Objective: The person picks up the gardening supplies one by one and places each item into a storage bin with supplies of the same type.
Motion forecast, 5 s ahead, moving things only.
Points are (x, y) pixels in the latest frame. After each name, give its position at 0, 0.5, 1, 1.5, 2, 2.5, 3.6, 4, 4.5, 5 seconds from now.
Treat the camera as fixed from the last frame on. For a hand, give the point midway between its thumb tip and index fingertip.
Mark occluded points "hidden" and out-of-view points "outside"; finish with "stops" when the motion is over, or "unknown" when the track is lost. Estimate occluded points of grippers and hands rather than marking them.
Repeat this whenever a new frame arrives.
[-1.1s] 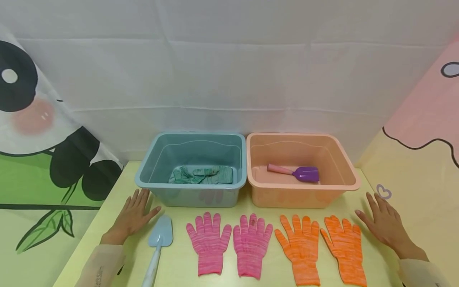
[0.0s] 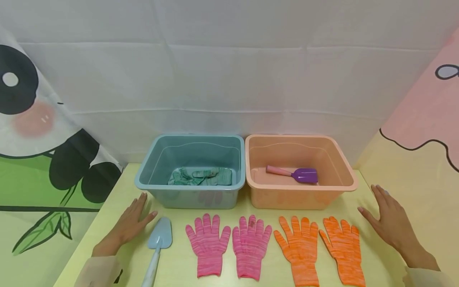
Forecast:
left hand: (146, 203) (146, 204) (146, 208) (145, 214) (145, 219) (144, 223) (147, 232) (147, 236) (147, 249) (151, 259)
right hand: (359, 195) (357, 190) (349, 189) (343, 193) (339, 193) (334, 193) (332, 193) stops

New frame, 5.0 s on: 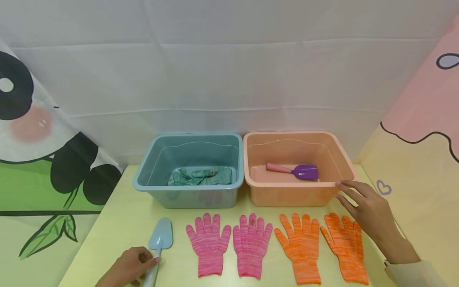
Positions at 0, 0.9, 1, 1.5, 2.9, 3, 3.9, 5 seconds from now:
light blue garden trowel: (158, 251) (159, 251) (160, 251) (164, 246) (198, 231) (199, 230) (222, 234) (248, 226)
left hand: (153, 260) (153, 262) (153, 262) (159, 254) (194, 237) (195, 238) (217, 243) (242, 235)

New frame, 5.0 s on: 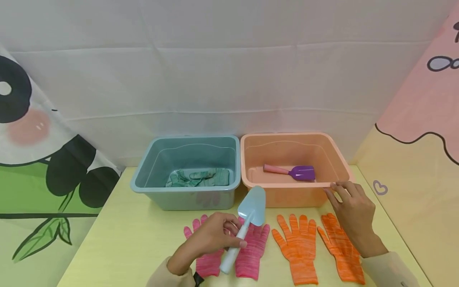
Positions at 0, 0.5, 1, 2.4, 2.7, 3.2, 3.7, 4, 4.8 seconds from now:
light blue garden trowel: (245, 226) (250, 213) (255, 198) (263, 164) (264, 163) (266, 157) (267, 154) (270, 153) (274, 151)
left hand: (239, 236) (243, 223) (249, 208) (258, 173) (260, 171) (262, 165) (265, 162) (267, 161) (269, 159)

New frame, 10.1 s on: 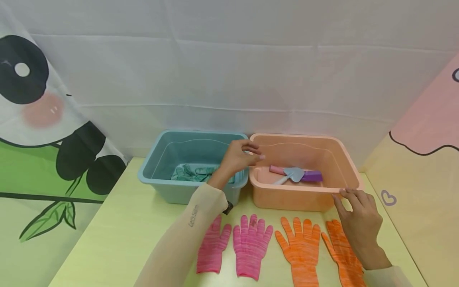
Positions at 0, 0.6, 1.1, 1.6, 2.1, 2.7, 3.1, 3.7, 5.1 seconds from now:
left hand: (256, 152) (243, 155) (227, 158) (213, 160) (198, 163) (177, 163) (167, 166) (153, 170) (163, 185)

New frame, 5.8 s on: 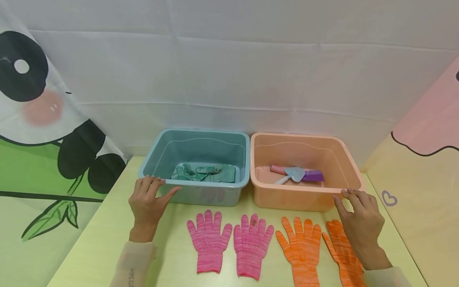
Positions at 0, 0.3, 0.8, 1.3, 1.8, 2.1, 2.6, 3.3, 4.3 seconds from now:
right hand: (332, 192) (332, 193) (333, 192) (333, 192) (342, 199) (347, 211) (351, 220) (350, 227) (349, 241)

